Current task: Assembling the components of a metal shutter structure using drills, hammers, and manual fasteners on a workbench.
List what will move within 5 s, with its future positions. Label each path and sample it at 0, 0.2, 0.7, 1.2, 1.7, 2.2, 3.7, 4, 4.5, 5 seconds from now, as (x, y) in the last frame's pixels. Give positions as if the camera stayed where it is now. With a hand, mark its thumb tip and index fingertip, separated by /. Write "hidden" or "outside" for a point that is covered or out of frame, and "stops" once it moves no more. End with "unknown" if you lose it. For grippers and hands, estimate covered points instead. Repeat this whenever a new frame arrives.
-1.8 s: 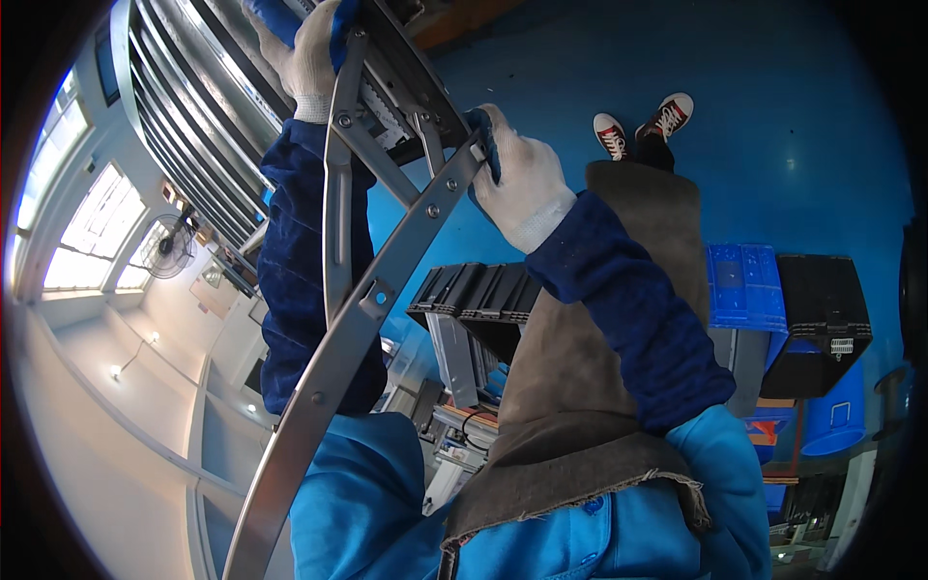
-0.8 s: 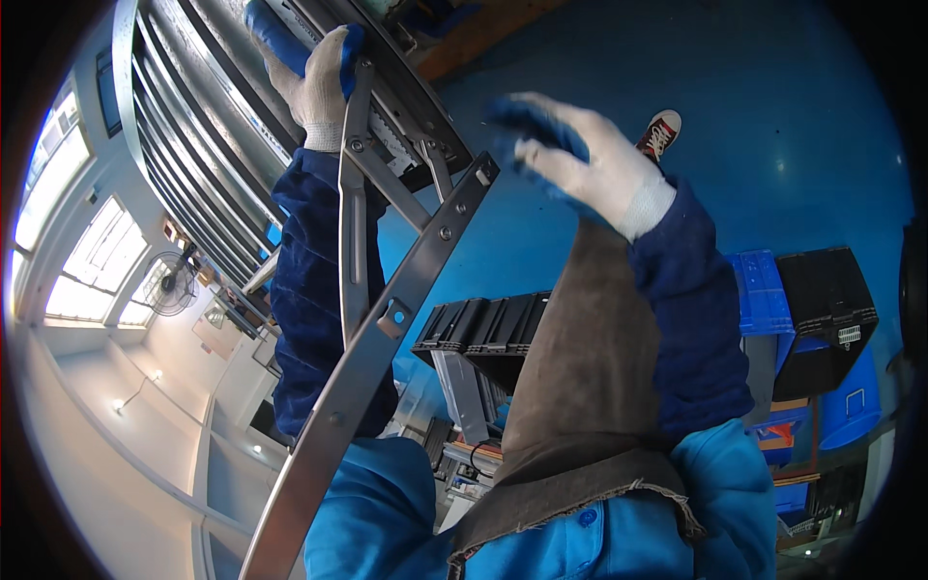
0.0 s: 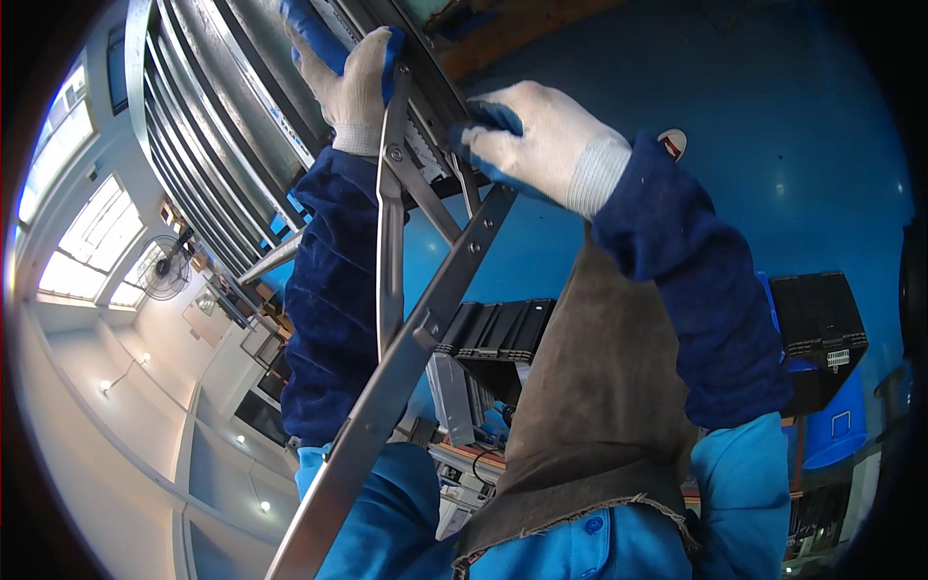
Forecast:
left hand: (371, 69)/(351, 37) (384, 49)/(352, 30) (377, 63)/(350, 30) (375, 59)/(350, 25) (363, 49)/(346, 20) (356, 50)/(351, 27) (374, 55)/(325, 34) (362, 68)/(323, 47) (360, 60)/(333, 24) (371, 62)/(355, 32)
right hand: (463, 133)/(468, 137) (468, 132)/(474, 133) (449, 73)/(457, 74) (513, 198)/(505, 154) (505, 199)/(511, 152) (500, 200)/(507, 155) (515, 209)/(512, 174) (503, 204)/(512, 172) (502, 197)/(504, 172) (499, 195)/(507, 176)

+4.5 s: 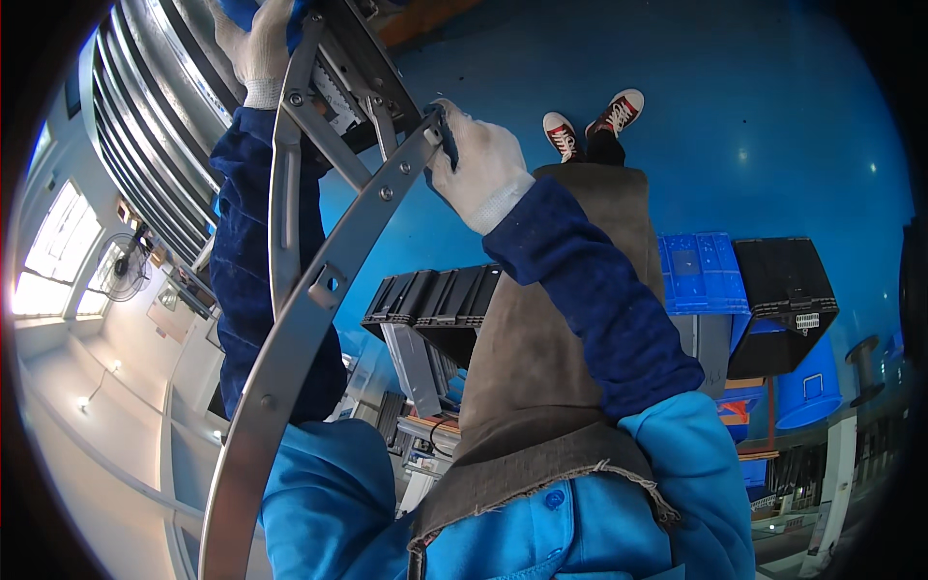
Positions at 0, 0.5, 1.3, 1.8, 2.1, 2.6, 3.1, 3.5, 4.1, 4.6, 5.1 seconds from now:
metal shutter frame with slats and hinge arm: (174, 104) (182, 97) (180, 92) (203, 49) stops
blue electric drill: hidden hidden hidden hidden hidden hidden hidden hidden (300, 136) (309, 145) (326, 232)
left hand: (297, 21)/outside (308, 23)/outside outside (251, 169)/(216, 144) (418, 297)/(387, 278) (456, 300)/(464, 280) (382, 283)/(391, 277) (359, 282)/(370, 280) (340, 284)/(352, 289) (334, 280)/(349, 285) (342, 290)/(356, 282)
right hand: (440, 147)/(443, 121) (437, 144)/(446, 125) (441, 145)/(455, 115) (585, 180)/(600, 153) (463, 231)/(467, 206) (394, 255)/(401, 249) (317, 215)/(320, 212) (315, 204)/(313, 194) (309, 138)/(296, 131) (322, 146)/(305, 141) (325, 238)/(325, 226)

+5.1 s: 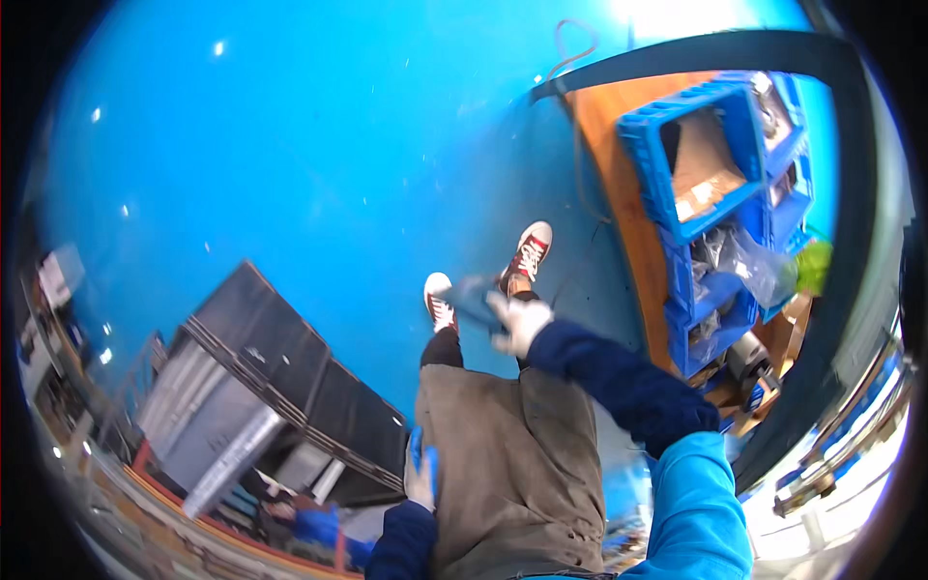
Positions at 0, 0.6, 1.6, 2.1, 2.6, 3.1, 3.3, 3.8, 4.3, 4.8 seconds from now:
metal shutter frame with slats and hinge arm: (783, 368) (783, 368) (783, 368) (783, 368) (783, 368) (783, 368) (783, 368) (783, 368) (783, 368) (782, 401)
blue electric drill: (471, 300) (488, 548) outside (630, 568) (659, 548) (677, 535) (682, 534) (706, 519) (697, 521) (654, 530)
narrow silver folded hinge bar: (737, 494) (737, 494) (737, 494) (737, 494) (737, 494) (744, 483) (750, 478) (746, 493) (746, 493) hidden
left hand: (423, 444)/(419, 427) (474, 539)/(487, 510) outside/(612, 578) (661, 558)/(664, 551) (715, 493)/(722, 483) (732, 477)/(741, 469) (743, 472)/(750, 464) (688, 531)/(694, 528) (702, 520)/(712, 516) (725, 489)/(737, 480)
right hand: (495, 342)/(490, 303) outside/(507, 576) outside (625, 575)/(624, 566) (648, 559)/(653, 551) (668, 549)/(671, 538) (674, 546)/(679, 535) (700, 532)/(697, 522) (691, 535)/(691, 521) (653, 543)/(650, 529)

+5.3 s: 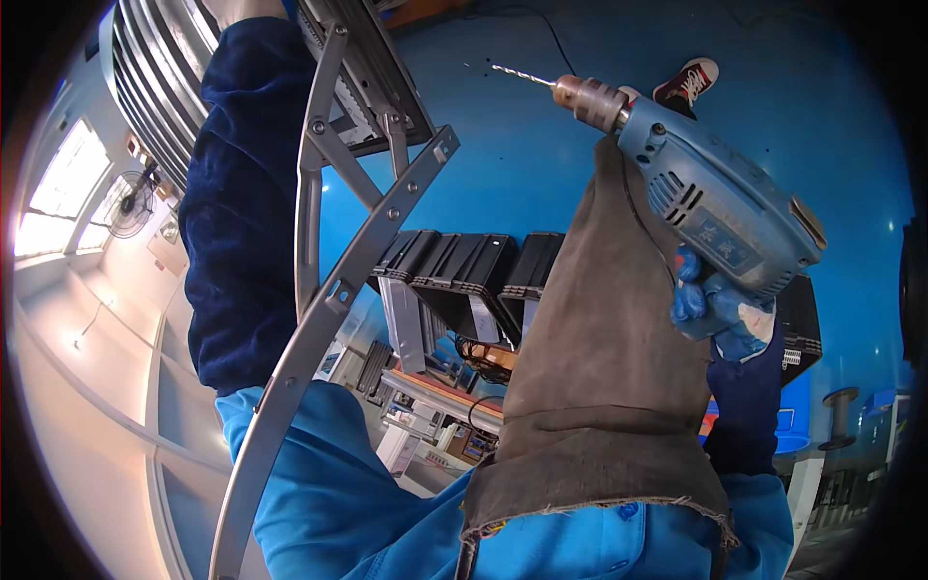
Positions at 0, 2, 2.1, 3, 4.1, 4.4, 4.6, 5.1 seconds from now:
metal shutter frame with slats and hinge arm: (181, 72) (179, 69) (178, 69) (174, 76) (175, 70) (168, 65) (166, 57) (175, 50)
blue electric drill: (710, 196) (625, 191) (625, 193) (620, 184) (642, 177) (685, 189) (670, 211) (612, 185)
right hand: (731, 303)/(701, 213) (686, 255)/(633, 214) (684, 256)/(634, 212) (693, 211)/(615, 231) (722, 217)/(626, 222) (739, 232)/(651, 240) (730, 226)/(648, 228) (756, 251)/(684, 164)

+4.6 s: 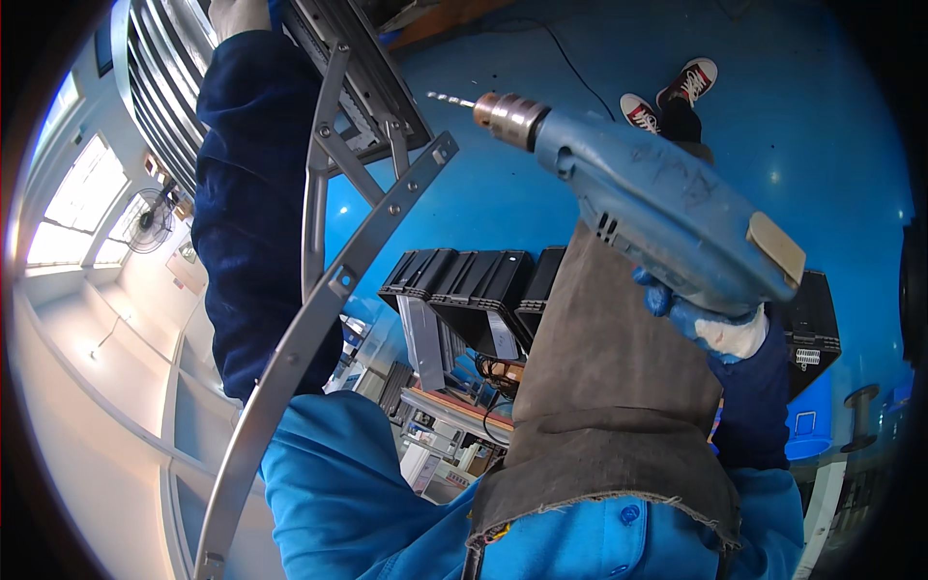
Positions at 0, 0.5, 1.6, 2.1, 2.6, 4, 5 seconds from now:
metal shutter frame with slats and hinge arm: (181, 80) (195, 52) (194, 74) (198, 87) (204, 92) (186, 87) (184, 92)
blue electric drill: (660, 203) (593, 177) (609, 148) (621, 142) (656, 158) (677, 152) (589, 212)
left hand: outside (267, 4)/outside (276, 4)/outside outside outside outside outside
right hand: (722, 212)/(639, 221) (742, 227)/(661, 150) (720, 139)/(643, 92) (721, 215)/(663, 169) (759, 201)/(702, 189) (743, 175)/(662, 214) (635, 285)/(607, 207)

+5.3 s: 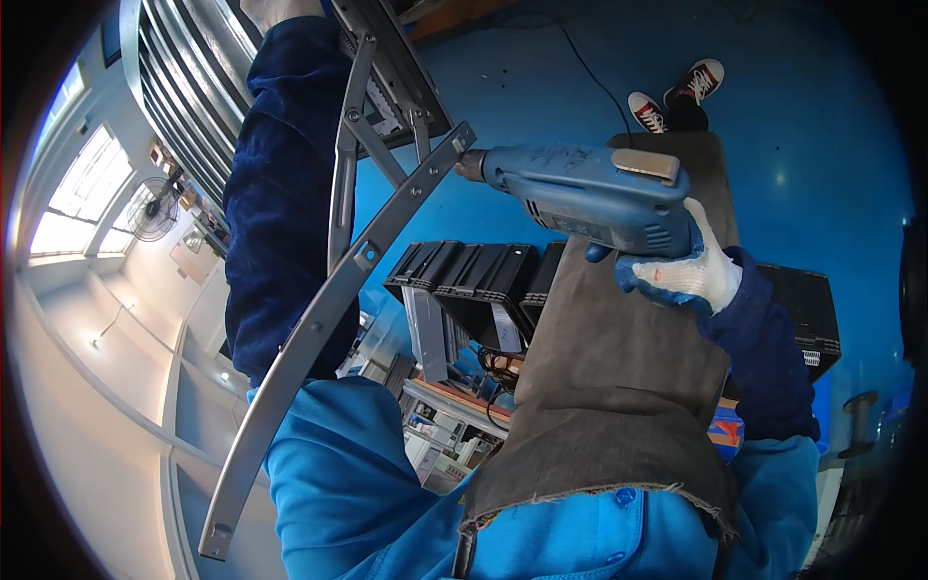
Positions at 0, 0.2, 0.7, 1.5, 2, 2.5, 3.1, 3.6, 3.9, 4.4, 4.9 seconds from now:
metal shutter frame with slats and hinge arm: (203, 80) (202, 80) (203, 83) (201, 92) (217, 108) (221, 74) (213, 69) (217, 88) (222, 93) (221, 100) (221, 87)
blue electric drill: (587, 196) (583, 200) (586, 202) (583, 197) (633, 202) (646, 170) (625, 159) (621, 123) (673, 143) (648, 129) (644, 141)
right hand: (632, 274)/(600, 200) (631, 274)/(600, 195) (633, 267)/(602, 192) (633, 273)/(599, 190) (677, 284)/(658, 195) (711, 211)/(645, 205) (712, 160)/(652, 169) (733, 219)/(669, 72) (774, 118)/(701, 142) (724, 228)/(685, 79) (725, 219)/(685, 82)

